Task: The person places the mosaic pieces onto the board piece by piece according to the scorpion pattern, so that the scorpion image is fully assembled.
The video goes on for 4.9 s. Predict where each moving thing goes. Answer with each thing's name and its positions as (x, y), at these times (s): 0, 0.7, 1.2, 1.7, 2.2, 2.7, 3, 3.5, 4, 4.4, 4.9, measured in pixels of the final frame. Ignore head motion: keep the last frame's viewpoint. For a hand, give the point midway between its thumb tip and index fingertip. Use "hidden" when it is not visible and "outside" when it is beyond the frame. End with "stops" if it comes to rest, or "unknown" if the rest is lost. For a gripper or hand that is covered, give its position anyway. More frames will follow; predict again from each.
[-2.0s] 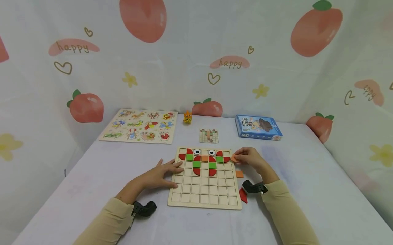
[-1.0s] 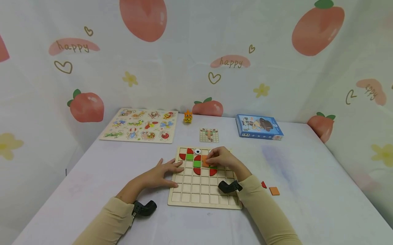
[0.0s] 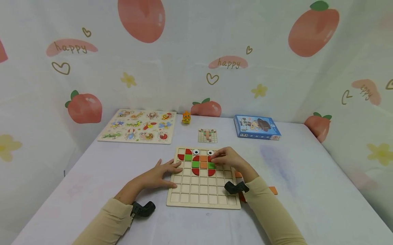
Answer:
orange square tile: (238, 175) (238, 175) (238, 174) (238, 173) (239, 170) (220, 166) (209, 169) (204, 171) stops
right hand: (209, 161) (225, 166) (235, 174) (236, 175) (237, 169) (217, 165) (207, 168) (200, 171) stops

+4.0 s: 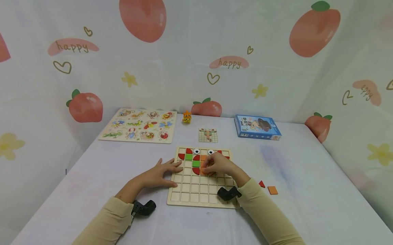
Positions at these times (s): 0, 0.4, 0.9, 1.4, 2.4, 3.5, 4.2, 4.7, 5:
right hand: (201, 171) (200, 171) (200, 172) (201, 171) (230, 169) (252, 181) (262, 185) (270, 190) (271, 193)

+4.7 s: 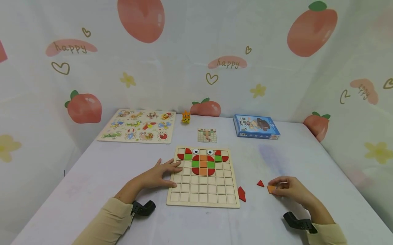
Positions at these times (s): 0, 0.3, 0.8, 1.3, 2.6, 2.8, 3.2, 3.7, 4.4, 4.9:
orange square tile: (271, 189) (272, 189) (265, 186) (245, 176) (206, 175) (204, 177) stops
right hand: (269, 190) (270, 193) (263, 185) (243, 176) (204, 173) (202, 176) (201, 179) (203, 178) (228, 182) (238, 189)

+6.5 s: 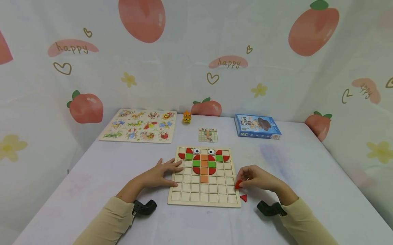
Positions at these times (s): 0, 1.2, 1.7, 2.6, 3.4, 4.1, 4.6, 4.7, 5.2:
red quarter-circle tile: (238, 184) (207, 183) (205, 186) stops
right hand: (237, 185) (205, 183) (202, 186) (203, 188) (218, 182) (248, 182) (259, 182) stops

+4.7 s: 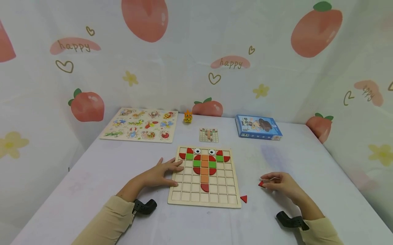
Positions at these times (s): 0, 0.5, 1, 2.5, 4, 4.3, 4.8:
red triangle tile: (262, 184) (262, 185) (262, 184) (223, 183) (213, 188) stops
right hand: (261, 183) (260, 185) (259, 185) (218, 184) (209, 192) (209, 192) (211, 189)

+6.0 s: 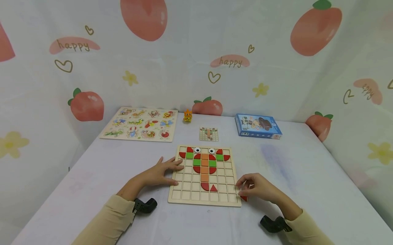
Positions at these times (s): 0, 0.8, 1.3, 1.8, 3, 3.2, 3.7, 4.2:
red triangle tile: (244, 198) (244, 197) (244, 197) (246, 197) (227, 182) (220, 187) (216, 195) (216, 197)
right hand: (235, 192) (243, 201) (243, 201) (245, 199) (223, 184) (217, 188) (215, 196) (216, 199)

